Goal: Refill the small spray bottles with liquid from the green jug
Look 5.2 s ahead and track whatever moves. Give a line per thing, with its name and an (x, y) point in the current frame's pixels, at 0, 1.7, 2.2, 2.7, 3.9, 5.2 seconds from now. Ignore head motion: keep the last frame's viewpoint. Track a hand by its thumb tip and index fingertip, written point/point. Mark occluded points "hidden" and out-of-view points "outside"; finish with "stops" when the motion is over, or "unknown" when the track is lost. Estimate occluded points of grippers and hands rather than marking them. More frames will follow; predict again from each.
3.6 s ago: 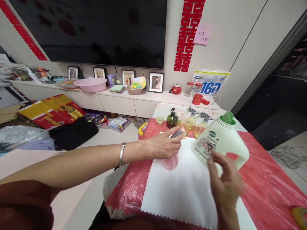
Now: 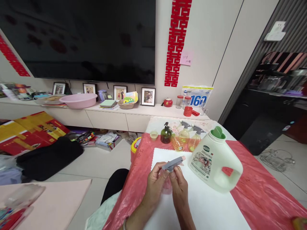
left hand: (170, 171)/(168, 167) (164, 168)/(168, 170) (172, 174)/(168, 171) (171, 173)/(171, 169) (169, 173)/(170, 168) (166, 169)/(169, 169)
right hand: (172, 170)/(167, 167) (168, 175)/(171, 173) unknown

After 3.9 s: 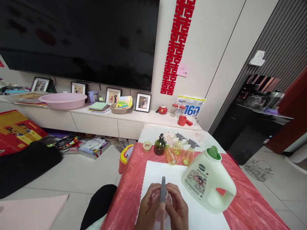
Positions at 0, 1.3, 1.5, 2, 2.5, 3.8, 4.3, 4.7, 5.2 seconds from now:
left hand: (164, 197)/(165, 191) (161, 194)/(164, 191) (161, 194)/(164, 193) (158, 194)/(163, 192) (163, 195)/(166, 188) (164, 193)/(165, 188) (166, 192)/(165, 187) (169, 196)/(167, 184) (167, 197)/(165, 189)

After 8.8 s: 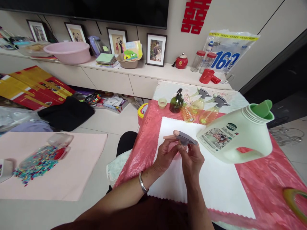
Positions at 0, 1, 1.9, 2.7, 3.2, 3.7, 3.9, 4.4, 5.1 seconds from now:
left hand: (181, 145)/(181, 140) (179, 146)/(181, 140) (179, 147)/(180, 140) (191, 147)/(183, 140) (185, 146)/(182, 141) (182, 143)/(183, 138) (182, 142)/(183, 138) (180, 144)/(181, 141) (180, 142)/(177, 137)
right hand: (180, 144)/(182, 141) (182, 146)/(180, 139) (183, 145)/(183, 141) (183, 146)/(182, 142) (176, 149)/(179, 140) (176, 148)/(179, 139) (176, 148)/(178, 141) (175, 149)/(177, 139) (183, 147)/(181, 140)

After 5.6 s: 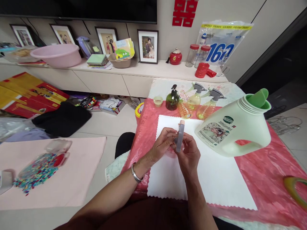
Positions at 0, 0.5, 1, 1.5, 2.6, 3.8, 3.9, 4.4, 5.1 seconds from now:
left hand: (174, 137)/(175, 134) (174, 136)/(175, 131) (176, 136)/(178, 133) (177, 137)/(178, 134) (175, 136)/(179, 134) (184, 147)/(180, 140) (184, 147)/(180, 141) (182, 147)/(184, 142) (184, 147)/(181, 140)

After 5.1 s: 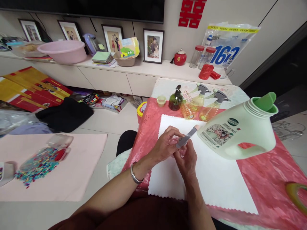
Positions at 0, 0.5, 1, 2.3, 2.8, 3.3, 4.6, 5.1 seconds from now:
pink spray bottle with grey trigger: (180, 148) (179, 150) (188, 156) outside (266, 118) (263, 120) stops
yellow spray bottle with grey trigger: (209, 111) (209, 111) (209, 111) (209, 111) (209, 111) (209, 111) (203, 106) (210, 94)
left hand: (188, 147)/(185, 140) (182, 144)/(183, 138) (169, 143)/(182, 146) (179, 152)/(185, 146) unknown
right hand: (176, 147)/(179, 139) (172, 147)/(178, 138) (186, 161)/(201, 133) (306, 156)/outside (252, 118)/(271, 110) (257, 123)/(267, 119) unknown

